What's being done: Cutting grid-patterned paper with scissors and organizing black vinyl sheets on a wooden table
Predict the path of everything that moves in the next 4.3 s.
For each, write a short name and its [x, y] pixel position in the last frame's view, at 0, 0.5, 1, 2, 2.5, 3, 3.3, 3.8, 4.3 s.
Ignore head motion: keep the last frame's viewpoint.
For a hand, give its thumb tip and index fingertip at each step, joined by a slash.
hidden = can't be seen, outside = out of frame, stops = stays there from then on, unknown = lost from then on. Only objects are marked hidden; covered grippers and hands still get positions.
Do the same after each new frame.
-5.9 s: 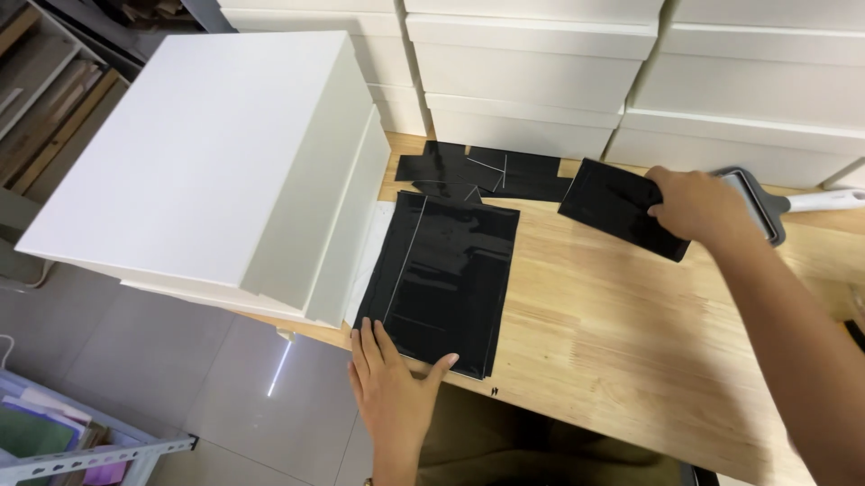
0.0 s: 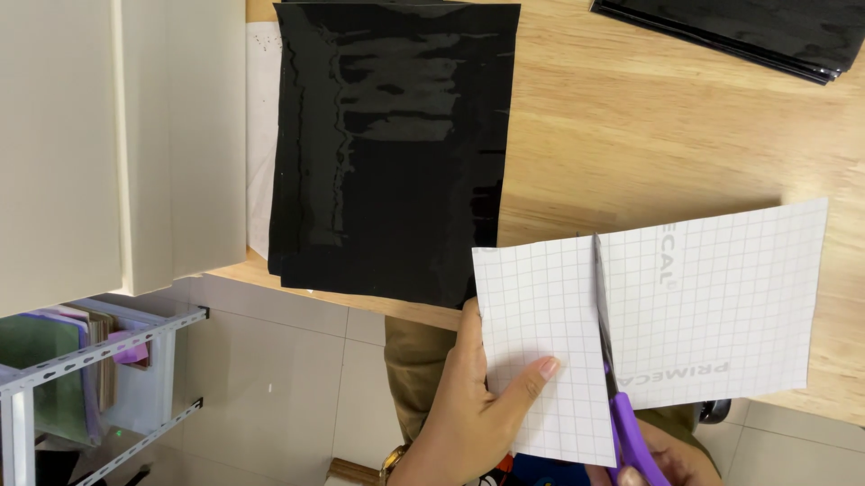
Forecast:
purple-handled scissors: [615, 392] [620, 364] outside [719, 431] [661, 461] [658, 465] [656, 460] [656, 457] [654, 448]
black vinyl sheet with white grid backing: [662, 317] [720, 319] [720, 319] [783, 314] [737, 385] [707, 364] [698, 353] [695, 347] [686, 338]
small black vinyl piece with grid backing: hidden [552, 349] outside outside stops
left hand: [552, 359]/[530, 296] [557, 360]/[535, 303] outside [623, 271]/[612, 237] [509, 305]/[486, 278] [512, 311]/[490, 285] [510, 305]/[489, 280] [509, 304]/[491, 278] [508, 298]/[487, 273]
right hand: [632, 482]/[597, 473] [618, 433]/[597, 410] [811, 419]/[774, 393] unknown

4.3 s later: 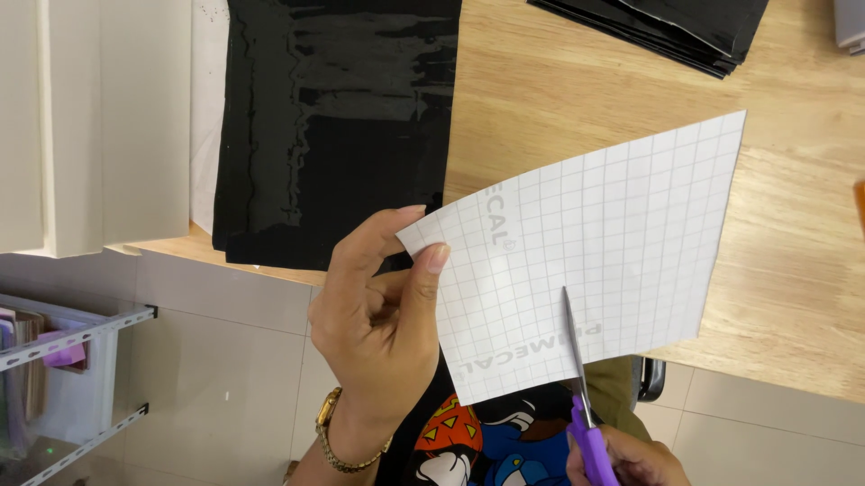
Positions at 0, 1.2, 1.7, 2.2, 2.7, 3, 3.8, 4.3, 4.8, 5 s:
stack of small black vinyl pieces: [653, 27] [653, 27] [653, 27] [653, 27] [653, 27] [653, 27] [653, 27] outside [608, 89] [680, 139]
purple-handled scissors: [582, 409] [645, 358] [639, 343] [692, 297] outside outside stops
black vinyl sheet with white grid backing: [574, 263] [612, 289] [599, 286] [588, 292] [675, 327] [644, 284] [682, 242] outside hidden hidden
left hand: [435, 251]/[413, 224] [565, 332]/[549, 252] [563, 327]/[545, 249] [567, 323]/[545, 243] [637, 324]/[621, 241] [629, 317]/[651, 254] [591, 246]/[555, 149] outside [622, 198]/[531, 126] [611, 190]/[524, 96]
right hand: [587, 474]/[585, 485] [585, 439]/[573, 448] [566, 421]/[567, 439] [575, 382]/[574, 397] [833, 309]/[864, 286] [609, 386]/[636, 337] [715, 263]/[762, 227] [638, 11]/outside [633, 109]/[648, 69] [627, 179]/[638, 128]

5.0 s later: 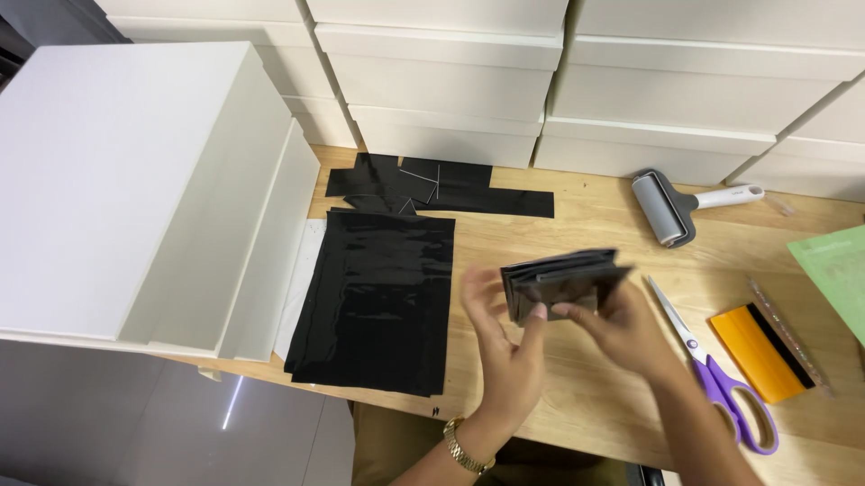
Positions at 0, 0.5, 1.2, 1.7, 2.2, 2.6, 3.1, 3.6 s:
stack of small black vinyl pieces: [561, 283] [560, 306] [567, 224] [558, 218] stops
black vinyl sheet with white grid backing: [377, 301] [377, 301] [377, 301] [377, 301] [383, 296] [386, 279] [462, 346] [499, 330]
left hand: [539, 310]/[490, 267] [535, 315]/[533, 300] [470, 366]/[462, 316] [404, 356]/[327, 331] [383, 350]/[330, 328] [369, 361]/[301, 342] [301, 373]/[390, 350] [401, 389]/[405, 348]
right hand: [557, 312]/[556, 284] [554, 315]/[563, 287] [570, 218]/[576, 219] [495, 232]/[491, 200] [432, 234]/[434, 228] [452, 210]/[450, 196] [590, 349]/[592, 378] [672, 275]/[631, 241]

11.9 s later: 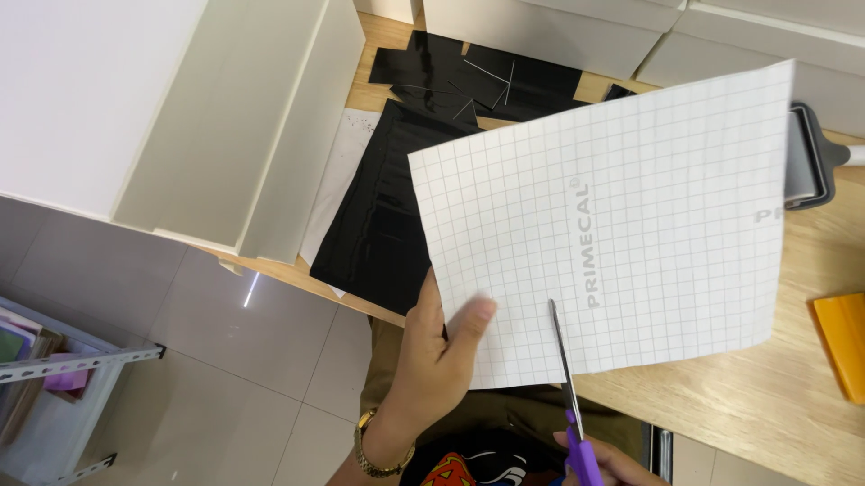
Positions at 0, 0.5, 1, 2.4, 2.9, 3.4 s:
purple-handled scissors: hidden [580, 424] [592, 394] [618, 326] [777, 391] [818, 395]
black vinyl sheet with white grid backing: [601, 236] [609, 287] [610, 321] [680, 351] [680, 351] [648, 361]
long black vinyl strip with grid backing: hidden hidden hidden [536, 320] [584, 218] [580, 220]
left hand: [491, 304]/[474, 243] [541, 332]/[524, 284] [555, 351]/[519, 280] [543, 339]/[524, 296] [570, 252]/[589, 208] [589, 409]/[595, 420]

